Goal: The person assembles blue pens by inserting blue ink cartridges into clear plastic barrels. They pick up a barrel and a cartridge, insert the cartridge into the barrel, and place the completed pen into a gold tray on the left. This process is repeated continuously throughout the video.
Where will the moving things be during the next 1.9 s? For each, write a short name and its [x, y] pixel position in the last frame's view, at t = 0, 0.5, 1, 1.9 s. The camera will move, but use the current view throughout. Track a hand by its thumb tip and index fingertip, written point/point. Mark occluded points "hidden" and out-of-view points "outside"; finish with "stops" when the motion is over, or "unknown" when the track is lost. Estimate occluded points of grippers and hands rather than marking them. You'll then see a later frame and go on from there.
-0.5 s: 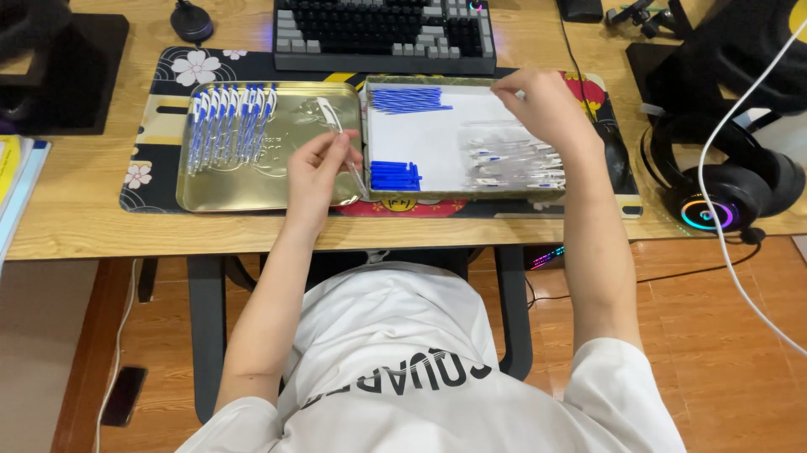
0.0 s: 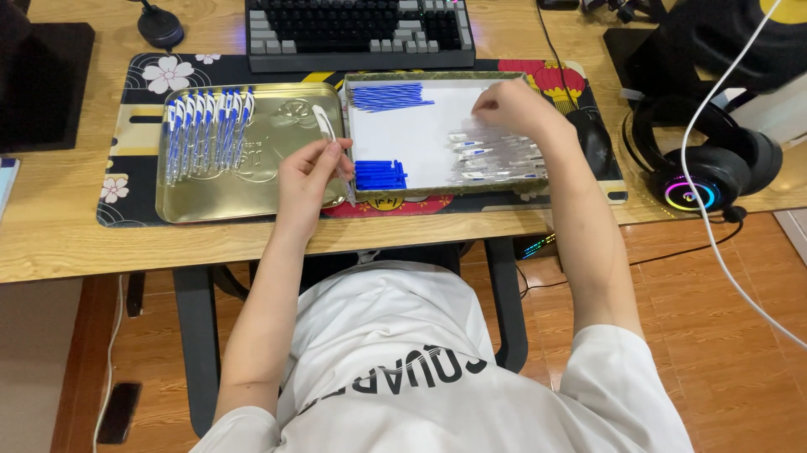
right hand: [487, 113]/[482, 122] [511, 109]/[514, 117] [499, 107]/[504, 98] [459, 82]/[458, 82]

